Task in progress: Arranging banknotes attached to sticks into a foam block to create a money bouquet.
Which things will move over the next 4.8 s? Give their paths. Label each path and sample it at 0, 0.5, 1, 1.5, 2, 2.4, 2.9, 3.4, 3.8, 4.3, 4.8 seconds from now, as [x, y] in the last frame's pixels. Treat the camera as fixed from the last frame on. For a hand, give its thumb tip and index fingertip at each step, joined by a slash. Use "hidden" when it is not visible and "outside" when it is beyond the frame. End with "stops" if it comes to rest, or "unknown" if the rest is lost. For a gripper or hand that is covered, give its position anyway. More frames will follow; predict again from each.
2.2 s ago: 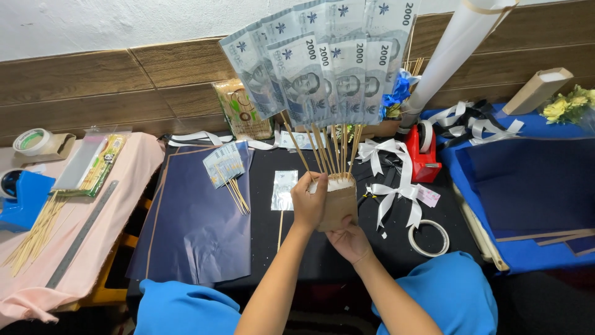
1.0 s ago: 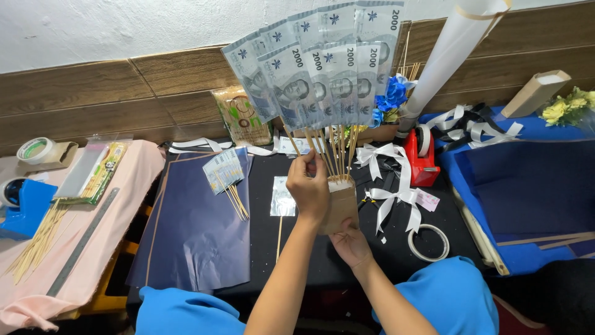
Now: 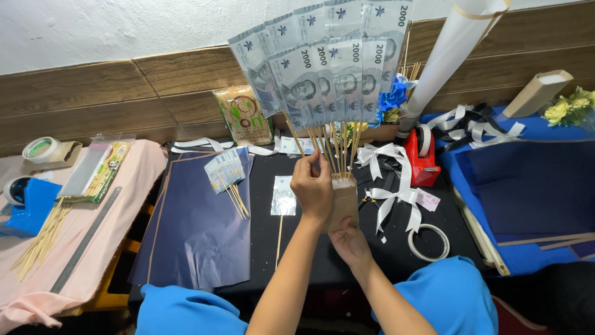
cardboard-wrapped foam block: [342, 204] [344, 203] [340, 205] [335, 208] [306, 228] [301, 231] stops
2000 banknote on a stick: [324, 85] [324, 83] [321, 87] [310, 93] [292, 122] [304, 133] [308, 138] [305, 139] [306, 140] [307, 140] [312, 126]
left hand: [321, 156]/[322, 156] [322, 157]/[324, 157] [318, 159]/[320, 158] [314, 162]/[308, 157] [303, 223]/[294, 201] [302, 231]/[294, 209] [312, 234]/[301, 214] stops
right hand: [349, 215]/[345, 209] [349, 215]/[345, 208] [344, 217]/[340, 211] [342, 220]/[341, 216] [317, 243]/[307, 244] [329, 230]/[333, 244] [312, 208]/[311, 202] [302, 202]/[306, 202] [302, 201]/[309, 205] [302, 200]/[307, 207] [302, 190]/[306, 198]

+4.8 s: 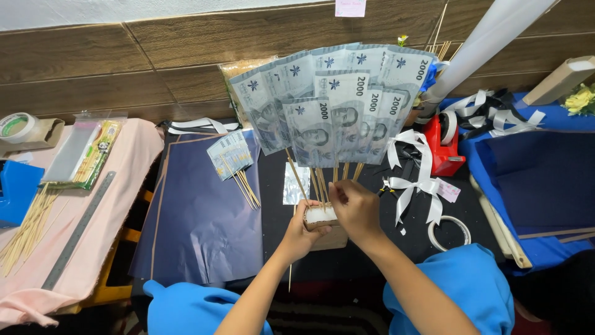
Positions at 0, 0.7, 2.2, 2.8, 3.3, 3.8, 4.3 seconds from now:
2000 banknote on a stick: [343, 112] [380, 80] [375, 86] [358, 85] [347, 88] [346, 104] [345, 116]
right hand: [330, 183]/[334, 192] [340, 167]/[343, 176] [339, 170]/[345, 168] [335, 173]/[337, 175] [333, 176]/[336, 182] [333, 185]/[337, 191] [331, 191]/[335, 196]

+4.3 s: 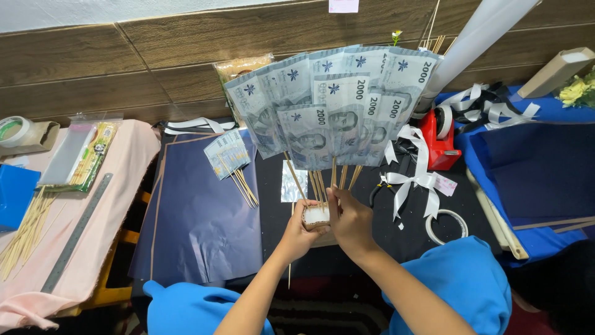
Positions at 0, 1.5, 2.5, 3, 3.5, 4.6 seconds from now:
2000 banknote on a stick: [341, 114] [340, 129] [345, 129] [342, 129] [346, 115] [359, 84]
right hand: [328, 189]/[332, 194] [327, 198]/[330, 202] [328, 199]/[332, 198] [328, 198]/[331, 198] [330, 187]/[332, 190] [335, 175]/[336, 172]

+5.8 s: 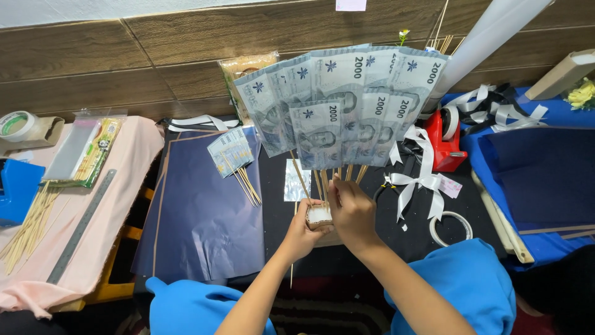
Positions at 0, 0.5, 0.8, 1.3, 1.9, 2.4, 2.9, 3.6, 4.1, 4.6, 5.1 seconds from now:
2000 banknote on a stick: [338, 94] [344, 106] [341, 113] [341, 127] [344, 128] [345, 127] [347, 127] [336, 122] [339, 122] stops
right hand: [332, 181]/[333, 184] [334, 187]/[335, 190] [331, 191]/[333, 193] [331, 197]/[334, 200] [330, 199]/[332, 198] [331, 199]/[335, 194] [325, 198]/[330, 198] [351, 249]/[359, 214] [341, 224]/[355, 199] [351, 182]/[360, 181] [343, 184]/[348, 184]

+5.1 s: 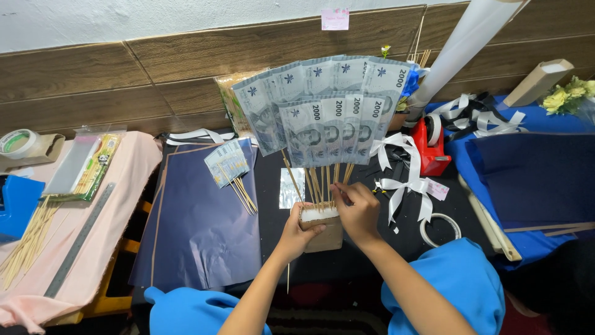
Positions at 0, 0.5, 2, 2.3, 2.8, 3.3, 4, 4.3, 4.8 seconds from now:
cardboard-wrapped foam block: [322, 228] [321, 228] [319, 228] [318, 229] [322, 229] [338, 227] [332, 234] [330, 235] [328, 237]
2000 banknote on a stick: [331, 130] [332, 131] [334, 133] [333, 133] [333, 130] [352, 120] [342, 125] [330, 132] [326, 136]
2000 banknote on a stick: [292, 188] [292, 188] [292, 188] [292, 188] [292, 188] [288, 189] [215, 124] [243, 80] [272, 97]
left hand: [330, 229]/[315, 210] [329, 229]/[315, 210] [329, 229]/[314, 210] [329, 228]/[314, 209] [328, 226]/[314, 207] [285, 229]/[279, 229] [260, 189]/[256, 186] [289, 159]/[283, 156] [303, 170]/[297, 168]
right hand: [332, 186]/[336, 186] [335, 188]/[336, 191] [322, 195]/[324, 198] [322, 195]/[322, 198] [322, 230]/[345, 196] [339, 225]/[350, 205] [335, 230]/[346, 206] [333, 233]/[344, 208] [328, 236]/[344, 209]

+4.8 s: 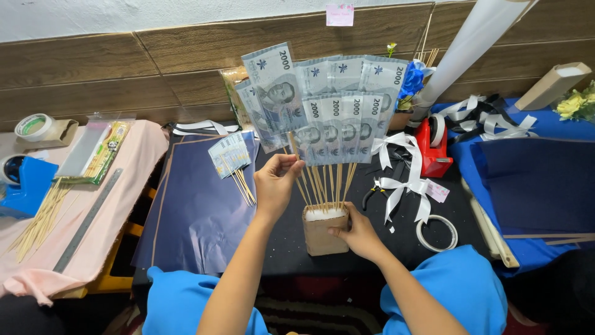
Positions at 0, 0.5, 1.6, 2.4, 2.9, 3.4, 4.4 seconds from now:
2000 banknote on a stick: [276, 88] [272, 91] [287, 128] [290, 137] [289, 139] [290, 133] [278, 88]
left hand: [303, 162]/[297, 160] [300, 163]/[297, 163] [309, 188]/[309, 192] [311, 195]/[313, 199] [309, 193]/[308, 196] [309, 189]/[308, 191] [300, 160]/[298, 160]

